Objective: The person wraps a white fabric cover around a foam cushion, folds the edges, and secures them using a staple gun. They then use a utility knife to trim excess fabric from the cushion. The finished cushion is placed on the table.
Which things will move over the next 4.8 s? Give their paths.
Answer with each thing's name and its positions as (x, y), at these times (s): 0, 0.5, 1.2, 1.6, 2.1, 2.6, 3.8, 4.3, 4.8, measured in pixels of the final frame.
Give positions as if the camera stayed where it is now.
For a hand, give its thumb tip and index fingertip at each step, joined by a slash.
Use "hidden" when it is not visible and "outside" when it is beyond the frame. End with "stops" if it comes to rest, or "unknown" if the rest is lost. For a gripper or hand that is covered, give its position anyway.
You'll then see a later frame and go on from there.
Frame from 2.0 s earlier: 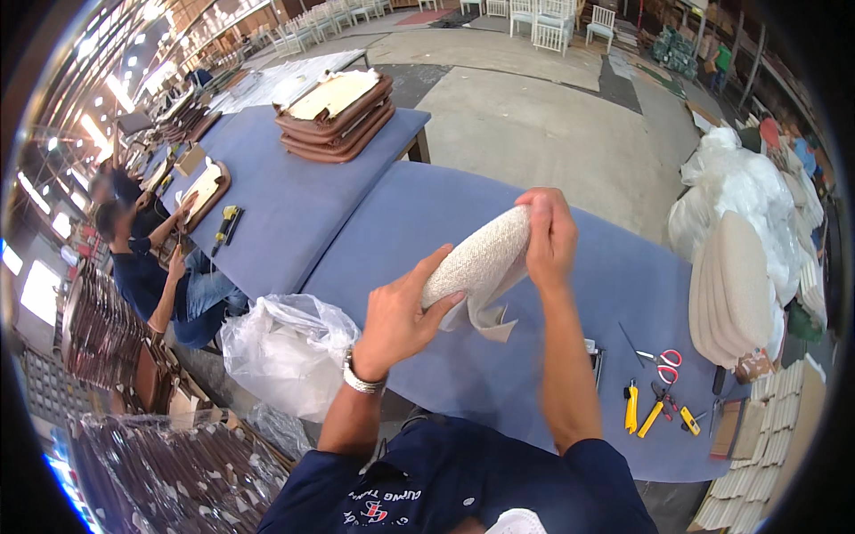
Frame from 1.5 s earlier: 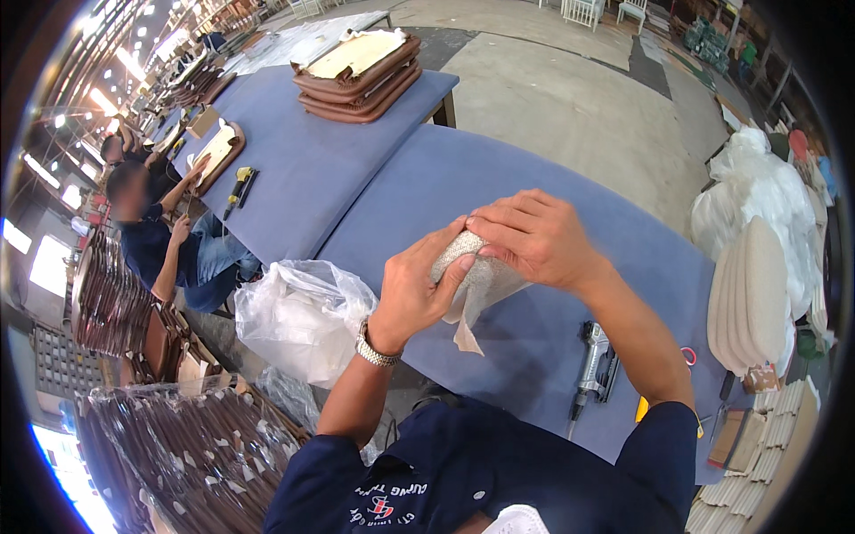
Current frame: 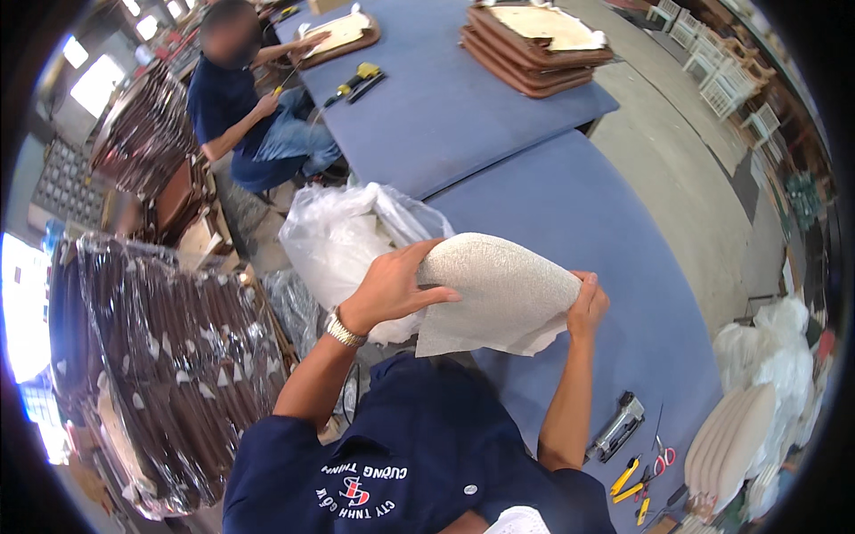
foam cushion with off-white fabric cover: (494, 294) (469, 308) (605, 331) (597, 326) (569, 323) (568, 338) (572, 348) (575, 368) (588, 349)
left hand: (457, 294)/(440, 246) (422, 302)/(420, 266) (529, 362)/(546, 327) (525, 351)/(534, 314) (508, 344)/(497, 319) (522, 295)/(501, 305) (617, 317)/(609, 299) (646, 314)/(640, 314) (663, 307)/(642, 323)
right hand: (589, 274)/(569, 274) (573, 288)/(561, 293) (576, 326)/(604, 321) (590, 312)/(591, 302) (638, 288)/(632, 285) (661, 334)/(654, 329) (642, 315)/(648, 310) (637, 333)/(640, 336) (637, 329)/(640, 331)

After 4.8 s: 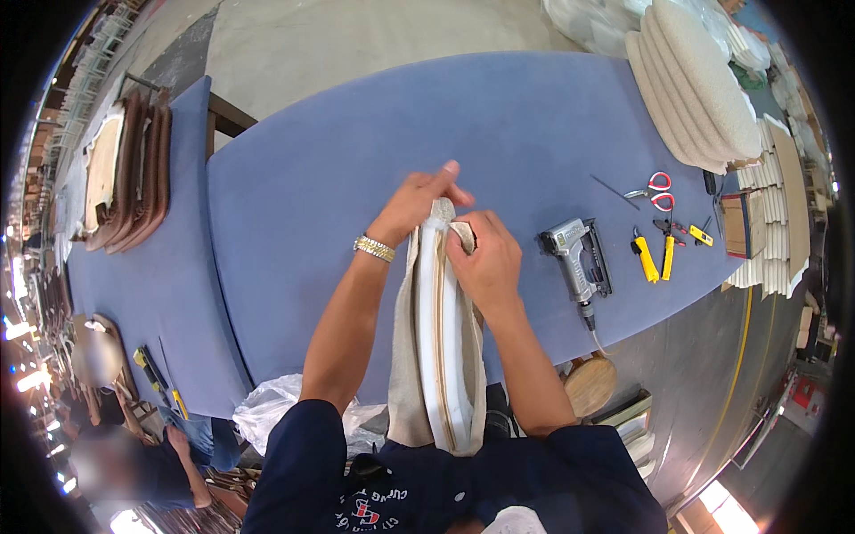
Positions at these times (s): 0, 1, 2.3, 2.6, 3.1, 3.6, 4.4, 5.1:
foam cushion with off-white fabric cover: (438, 334) (430, 308) (432, 301) (428, 299) (441, 287) (434, 295) (368, 342) (398, 311)
small tuft of white wadding: hidden hidden hidden (437, 176) (366, 391) (458, 213) (286, 296) hidden
left hand: (448, 162)/(458, 200) (420, 212)/(427, 208) (435, 171)/(441, 186) (433, 168)/(445, 184) (464, 158)/(457, 198) (368, 160)/(396, 183) (270, 304)/(275, 278) (317, 376)/(319, 377)
right hand: (455, 233)/(461, 225) (454, 240)/(445, 219) (446, 168)/(446, 174) (433, 177)/(438, 175) (410, 372)/(389, 370) (468, 235)/(459, 209) (294, 294)/(282, 288) (323, 251)/(315, 247)

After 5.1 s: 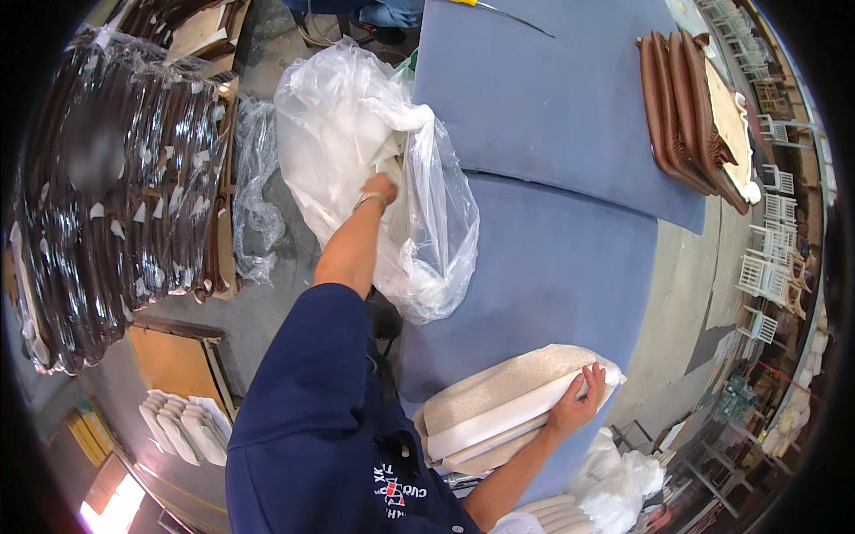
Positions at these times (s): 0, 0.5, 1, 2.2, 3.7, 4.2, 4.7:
foam cushion with off-white fabric cover: (514, 407) (506, 399) (511, 405) (581, 405) (570, 410) stops
left hand: (390, 182)/(382, 176) (383, 201)/(387, 187) (546, 390)/(568, 355) (596, 378)/(622, 371) (593, 390)/(610, 381) (587, 383)/(594, 381) (575, 385)/(588, 383)
right hand: (581, 378)/(585, 369) (581, 370)/(588, 362) (601, 379)/(611, 381) (584, 391)/(600, 387) (584, 396)/(598, 391) (579, 396)/(590, 395) (589, 387)/(608, 368)

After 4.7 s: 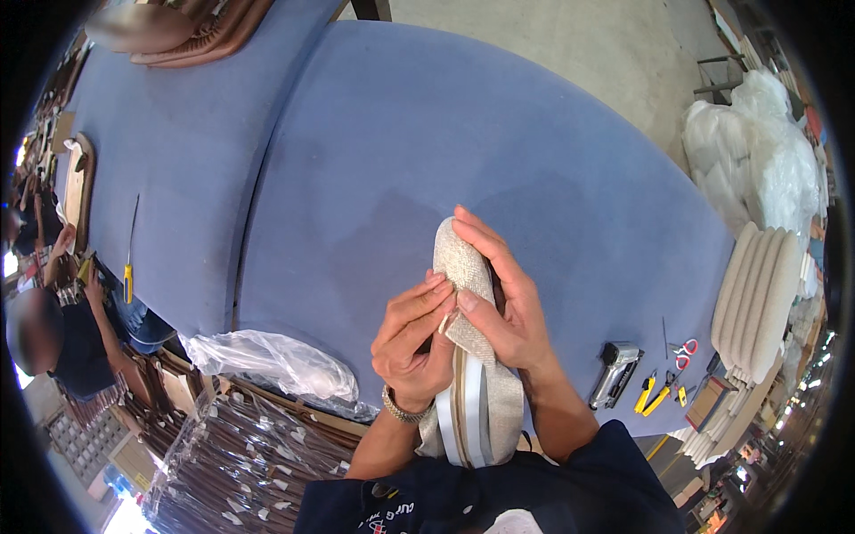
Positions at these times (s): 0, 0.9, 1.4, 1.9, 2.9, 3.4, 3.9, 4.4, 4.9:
foam cushion with off-white fabric cover: (468, 354) (467, 347) (468, 354) (472, 368) (500, 367) (498, 367) (470, 361) (495, 370) (520, 365)
left hand: (457, 309)/(455, 295) (466, 267)/(488, 233) (461, 270)/(489, 227) (477, 289)/(500, 223) (536, 236)/(543, 224) (540, 234)/(543, 218) (507, 215)/(509, 207) (513, 234)/(525, 223) (538, 269)/(538, 272)
right hand: (466, 294)/(459, 228) (467, 338)/(496, 282) (488, 304)/(499, 299) (499, 294)/(507, 261) (556, 257)/(564, 249) (556, 260)/(561, 238) (535, 244)/(532, 225) (543, 253)/(548, 250) (563, 288)/(561, 271)

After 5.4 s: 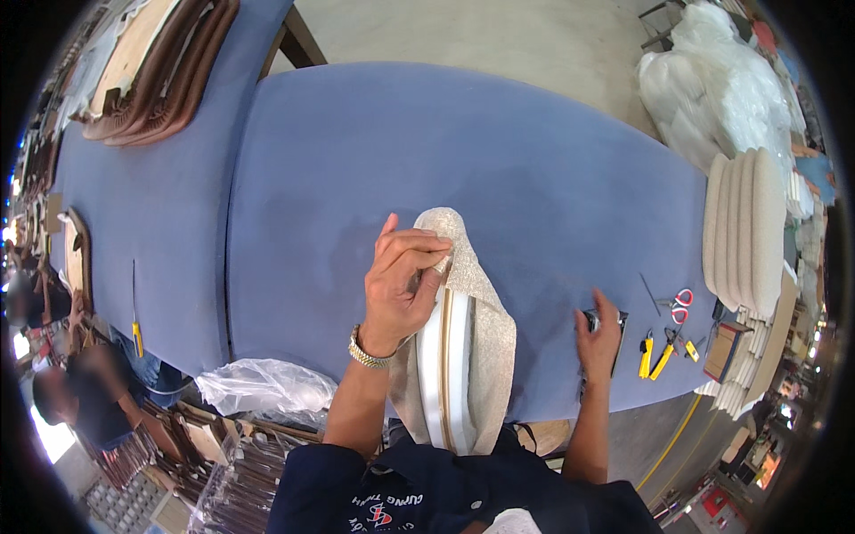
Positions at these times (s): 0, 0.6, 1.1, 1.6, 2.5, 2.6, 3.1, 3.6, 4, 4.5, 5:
foam cushion with off-white fabric cover: (452, 334) (447, 330) (438, 330) (429, 329) (435, 316) (434, 313) (436, 316) (437, 326) (431, 329) (428, 328) (407, 339)
silver pneumatic staple gun: (605, 331) (611, 331) (527, 290) (502, 288) (511, 286) (513, 290) (503, 281) (480, 252) (479, 255) (455, 251) (412, 265)
left hand: (440, 262)/(444, 261) (436, 268)/(446, 264) (429, 272)/(439, 266) (423, 259)/(431, 253) (470, 176)/(481, 228) (473, 176)/(483, 228) (474, 180)/(481, 223) (473, 174)/(481, 212) (469, 174)/(477, 213) (462, 168)/(470, 207) (418, 168)/(438, 210)
right hand: (572, 317)/(591, 292) (597, 340)/(623, 307) (509, 308)/(485, 235) (498, 315)/(459, 233) (500, 317)/(464, 225) (501, 320)/(470, 229) (474, 318)/(470, 219) (471, 295)/(449, 207) (476, 301)/(454, 210) (454, 298)/(436, 203) (460, 284)/(427, 217)

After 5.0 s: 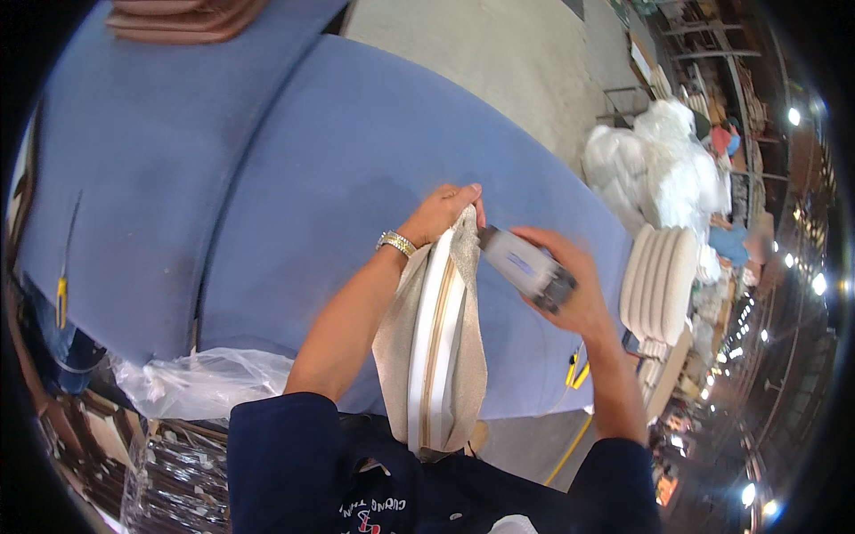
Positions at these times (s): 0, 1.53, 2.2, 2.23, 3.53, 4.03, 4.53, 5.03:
foam cushion with off-white fabric cover: (434, 334) (536, 449) (449, 505) (441, 504) (426, 412) (419, 381) (423, 386) (425, 399)
silver pneumatic staple gun: (526, 267) (540, 359) stops
left hand: (483, 187)/(478, 225) (517, 473)/(529, 476) (426, 504)/(382, 490) (420, 505)/(374, 490) (303, 426)/(291, 395) (341, 430)/(309, 406) (338, 422)/(331, 410) (362, 435)/(348, 431)
right hand: (524, 287)/(520, 233) (656, 357)/(595, 330) outside/(482, 468) outside/(473, 466) (538, 348)/(522, 324) (542, 305)/(512, 300) (537, 321)/(512, 308) (539, 337)/(519, 317)

